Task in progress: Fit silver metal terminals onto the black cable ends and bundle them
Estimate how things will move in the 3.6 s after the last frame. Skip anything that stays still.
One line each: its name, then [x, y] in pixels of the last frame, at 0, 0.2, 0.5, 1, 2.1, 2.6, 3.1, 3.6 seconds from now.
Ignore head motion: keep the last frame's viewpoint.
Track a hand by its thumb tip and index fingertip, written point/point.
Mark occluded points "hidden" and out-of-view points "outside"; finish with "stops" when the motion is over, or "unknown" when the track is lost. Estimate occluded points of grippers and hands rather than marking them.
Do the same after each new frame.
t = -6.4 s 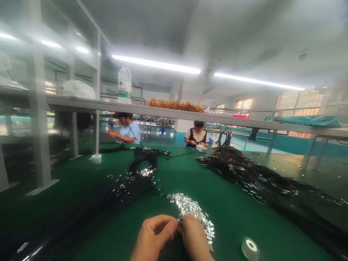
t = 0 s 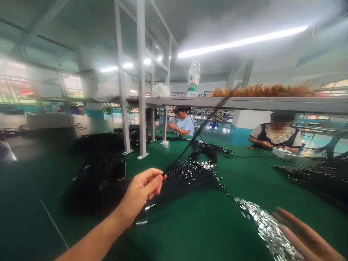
black cable: hidden hidden [230, 253] [270, 240] [279, 241] [268, 246] [278, 255] [275, 251]
left hand: [165, 177]/[166, 180] [182, 219]/[184, 226] unknown

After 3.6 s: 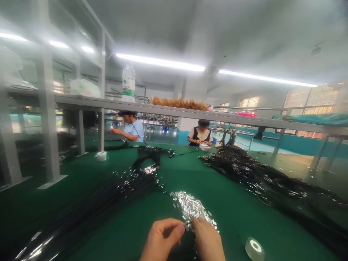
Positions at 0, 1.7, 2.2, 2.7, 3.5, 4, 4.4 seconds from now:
black cable: [184, 231] [181, 229] [183, 219] [68, 211] hidden hidden hidden
black cable: hidden hidden hidden hidden [181, 225] [183, 214] [182, 216]
silver metal terminal: hidden [182, 229] [168, 224] hidden hidden hidden hidden
right hand: [200, 231]/[190, 229] [183, 230]/[183, 226] [197, 216]/[198, 215] unknown

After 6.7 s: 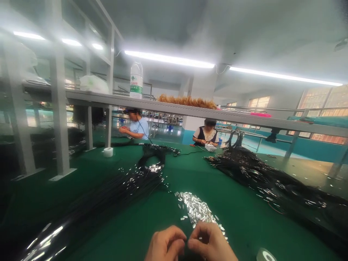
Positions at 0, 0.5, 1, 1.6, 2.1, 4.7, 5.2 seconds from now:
black cable: [186, 244] [192, 236] [186, 224] [185, 228] [187, 225] [148, 230] hidden
silver metal terminal: hidden hidden [200, 218] [190, 228] [193, 224] hidden hidden
left hand: [181, 241]/[186, 247] [188, 234]/[191, 241] [182, 224]/[186, 229] [182, 227]/[184, 240] [181, 225]/[184, 235] [74, 254]/[77, 256] [136, 245]/[142, 237]
right hand: [186, 244]/[191, 248] [207, 241]/[201, 238] [201, 216]/[199, 220] [193, 228]/[191, 229] [197, 223]/[196, 225] [203, 215]/[208, 216] [190, 223]/[181, 213]

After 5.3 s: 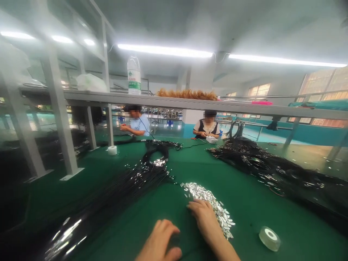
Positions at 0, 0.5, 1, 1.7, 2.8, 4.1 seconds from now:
black cable: hidden [190, 208] [187, 210] [183, 223] [184, 213] hidden
silver metal terminal: hidden hidden hidden [187, 220] [189, 211] hidden
left hand: [178, 251]/[181, 237] [181, 211]/[186, 213] [179, 210]/[184, 218] [182, 224]/[189, 223] [184, 211]/[187, 224] unknown
right hand: [195, 211]/[185, 209] [202, 200]/[200, 204] [201, 205]/[198, 207] [199, 219]/[195, 208] [198, 207]/[195, 207] unknown

